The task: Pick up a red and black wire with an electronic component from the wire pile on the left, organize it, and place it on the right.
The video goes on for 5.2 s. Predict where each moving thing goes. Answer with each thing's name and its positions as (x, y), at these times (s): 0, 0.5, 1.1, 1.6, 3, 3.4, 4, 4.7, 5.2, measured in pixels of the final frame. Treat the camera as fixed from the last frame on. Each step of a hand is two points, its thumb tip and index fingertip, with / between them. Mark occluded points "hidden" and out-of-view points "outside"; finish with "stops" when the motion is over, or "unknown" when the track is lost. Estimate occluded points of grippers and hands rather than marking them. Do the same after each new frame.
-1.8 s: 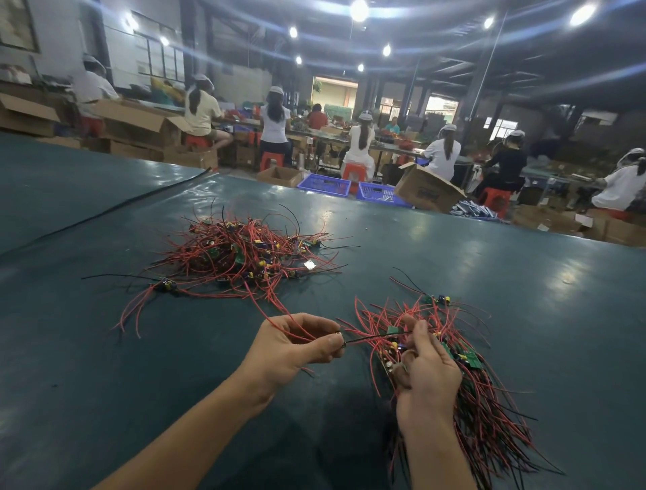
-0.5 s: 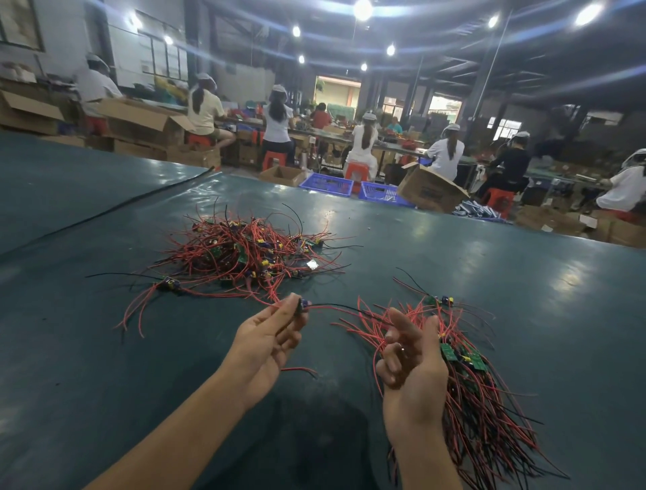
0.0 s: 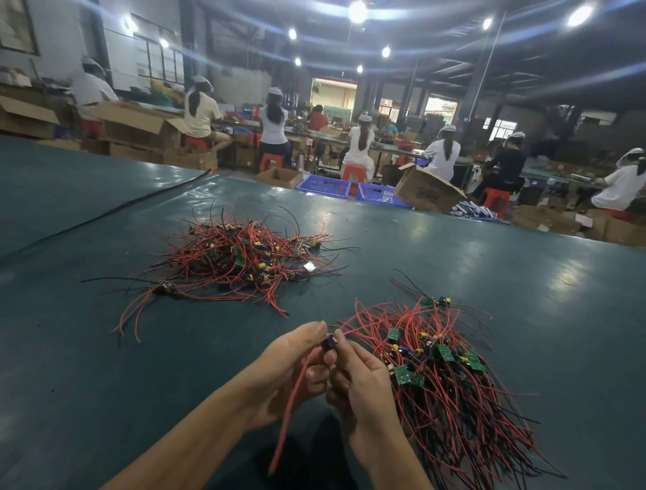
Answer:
red and black wire with small circuit board: (329, 341) (344, 342) (326, 329) (343, 340) (420, 353) hidden hidden hidden hidden
red and black wire with small circuit board: (165, 289) (165, 289) (165, 289) (165, 289) (175, 291) (215, 298) (352, 325) (293, 305) (330, 329)
left hand: (328, 321)/(335, 347) (346, 333)/(344, 348) (326, 320)/(331, 333) (347, 332)/(346, 348) (164, 313)/(159, 313) (255, 307)/(256, 299) (335, 353)/(334, 365) (285, 300)/(300, 290) (329, 339)/(333, 311)
right hand: (330, 336)/(321, 356) (346, 331)/(339, 336) (411, 319)/(400, 327) (380, 324)/(376, 330) (403, 338)/(420, 339) (336, 345)/(341, 335) (350, 338)/(343, 339) (332, 341)/(342, 329) (346, 330)/(326, 357)

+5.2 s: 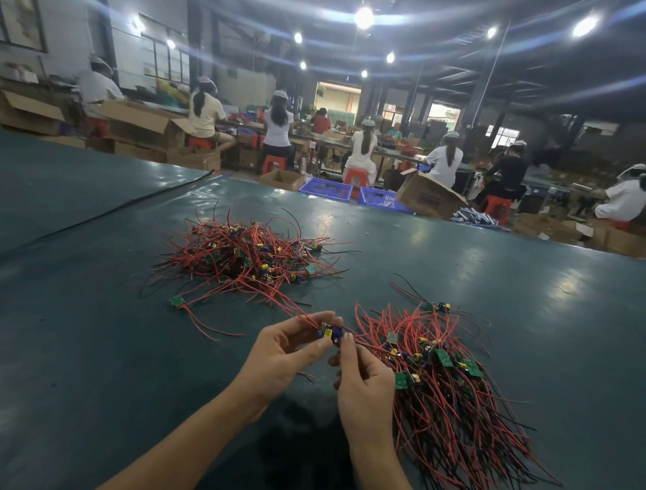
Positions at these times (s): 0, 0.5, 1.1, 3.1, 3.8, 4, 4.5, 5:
red and black wire with small circuit board: (331, 332) (323, 343) (322, 344) (343, 334) (327, 330) (330, 334) (325, 330) (389, 344)
left hand: (329, 342)/(334, 314) (344, 343)/(340, 346) (336, 329)/(333, 355) (345, 362)/(348, 357) (335, 333)/(343, 353) (339, 335)/(343, 359) (337, 327)/(334, 358) (320, 365)/(330, 348)
right hand: (346, 334)/(325, 360) (338, 336)/(321, 350) (413, 329)/(402, 328) (357, 330)/(346, 334) (416, 320)/(402, 325) (341, 327)/(326, 342) (413, 322)/(391, 326) (402, 327)/(381, 331)

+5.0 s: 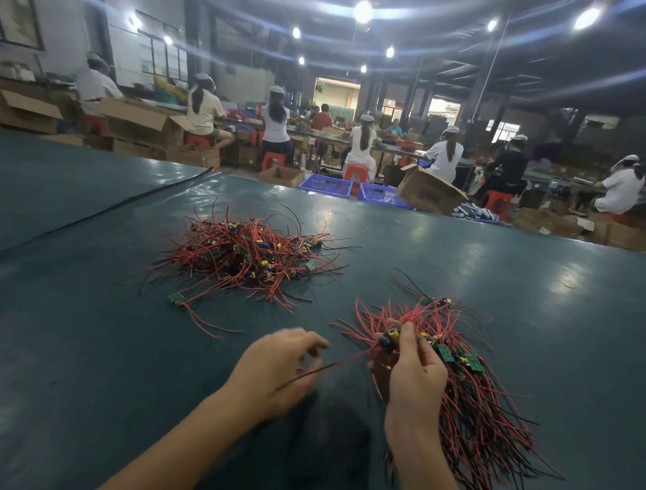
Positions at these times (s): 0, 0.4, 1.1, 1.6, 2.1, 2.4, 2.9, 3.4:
red and black wire with small circuit board: (177, 298) (178, 299) (226, 298) (312, 334) (312, 342) (330, 340) (326, 342) (330, 347)
left hand: (321, 361)/(331, 344) (205, 311)/(196, 298) (245, 295)/(248, 290) (314, 324)/(332, 324) (308, 337)/(324, 330) (334, 347)/(342, 344) (339, 349)/(339, 339) (341, 353)/(346, 346)
right hand: (403, 322)/(381, 326) (385, 341)/(389, 336) (337, 353)/(344, 338) (332, 336)/(319, 335) (329, 337)/(323, 335) (344, 336)/(340, 338) (340, 335)/(330, 340) (348, 336)/(340, 345)

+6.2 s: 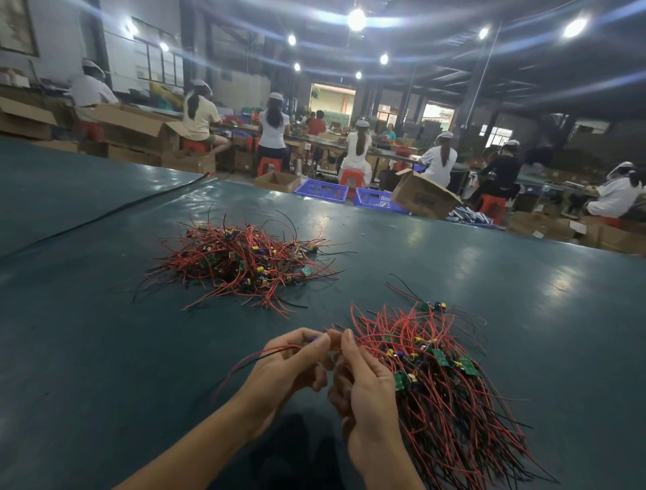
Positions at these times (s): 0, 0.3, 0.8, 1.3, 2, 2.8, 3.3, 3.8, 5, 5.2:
red and black wire with small circuit board: (317, 340) (323, 337) (318, 334) (320, 338) (381, 333) hidden hidden hidden hidden hidden
red and black wire with small circuit board: hidden hidden hidden hidden hidden hidden (261, 307) (313, 329) (257, 301) (270, 302)
left hand: (334, 342)/(339, 346) (332, 337)/(339, 342) (331, 338)/(340, 332) (330, 340)/(336, 335) (341, 372)/(364, 330) (222, 313)/(211, 302) (285, 336)/(289, 337) (292, 318)/(305, 344) (274, 297)/(282, 284) (271, 294)/(287, 286)
right hand: (339, 335)/(318, 338) (381, 327)/(364, 326) (341, 329)/(326, 344) (414, 327)/(399, 325) (383, 329)/(370, 333) (344, 348)/(346, 337) (317, 355)/(317, 345) (321, 352)/(313, 346) (305, 355)/(303, 354) (319, 350)/(316, 349)

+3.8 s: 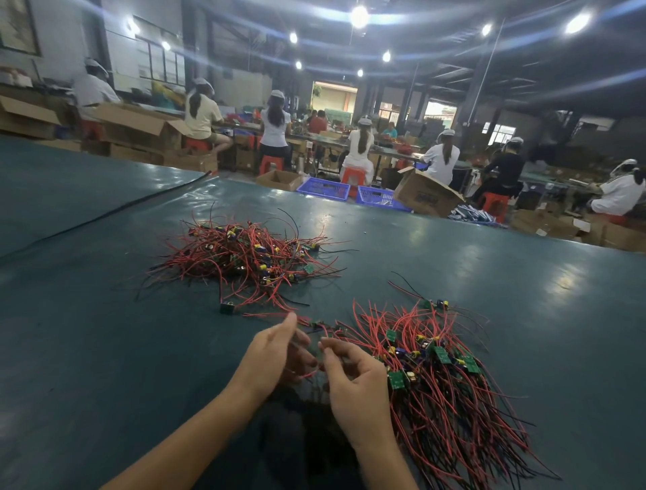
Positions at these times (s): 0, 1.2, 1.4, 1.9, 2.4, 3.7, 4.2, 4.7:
red and black wire with small circuit board: (315, 326) (259, 299) (272, 300) (308, 312) (334, 345) (330, 350) (317, 327) (299, 316)
left hand: (294, 315)/(307, 341) (277, 295)/(284, 282) (274, 291)/(289, 284) (300, 318)/(316, 309) (333, 338)/(333, 343) (331, 339)/(332, 348) (320, 325)/(326, 330) (299, 306)/(319, 305)
right hand: (323, 350)/(315, 344) (307, 352)/(305, 351) (321, 347)/(318, 347) (322, 337)/(308, 348) (340, 333)/(329, 334) (352, 327)/(336, 344) (412, 324)/(388, 323) (426, 330)/(363, 323)

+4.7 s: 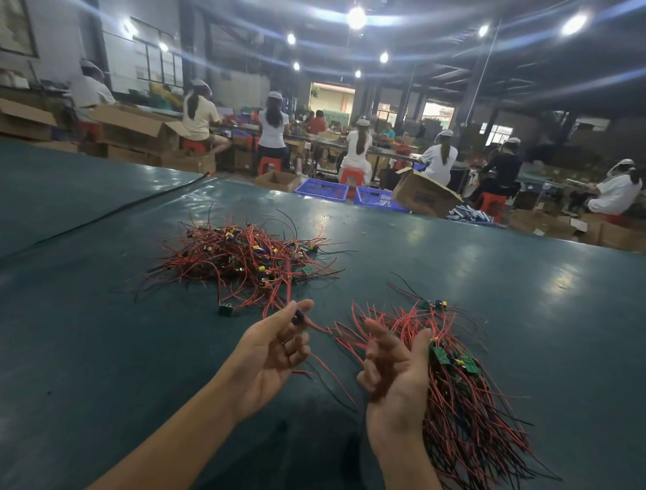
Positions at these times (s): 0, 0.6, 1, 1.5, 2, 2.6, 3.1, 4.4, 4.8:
red and black wire with small circuit board: (298, 317) (333, 331) (333, 340) (328, 348) (346, 364) (401, 343) (386, 352) hidden hidden
red and black wire with small circuit board: (289, 349) (289, 349) (289, 349) (289, 349) (289, 349) (294, 341) (298, 335) (332, 342) (322, 347)
left hand: (298, 307)/(318, 305) (322, 344)/(331, 326) (333, 325)/(336, 364) (344, 352)/(334, 373) (358, 367)/(336, 382) (305, 355)/(309, 315) (305, 341)/(307, 324) (332, 354)/(330, 346) (320, 315)/(334, 366)
right hand: (426, 330)/(362, 324) (345, 329)/(325, 340) (336, 330)/(318, 333) (389, 320)/(372, 330) (375, 331)/(363, 340) (386, 323)/(383, 316) (366, 341)/(388, 319) (338, 331)/(330, 326) (332, 333)/(319, 339)

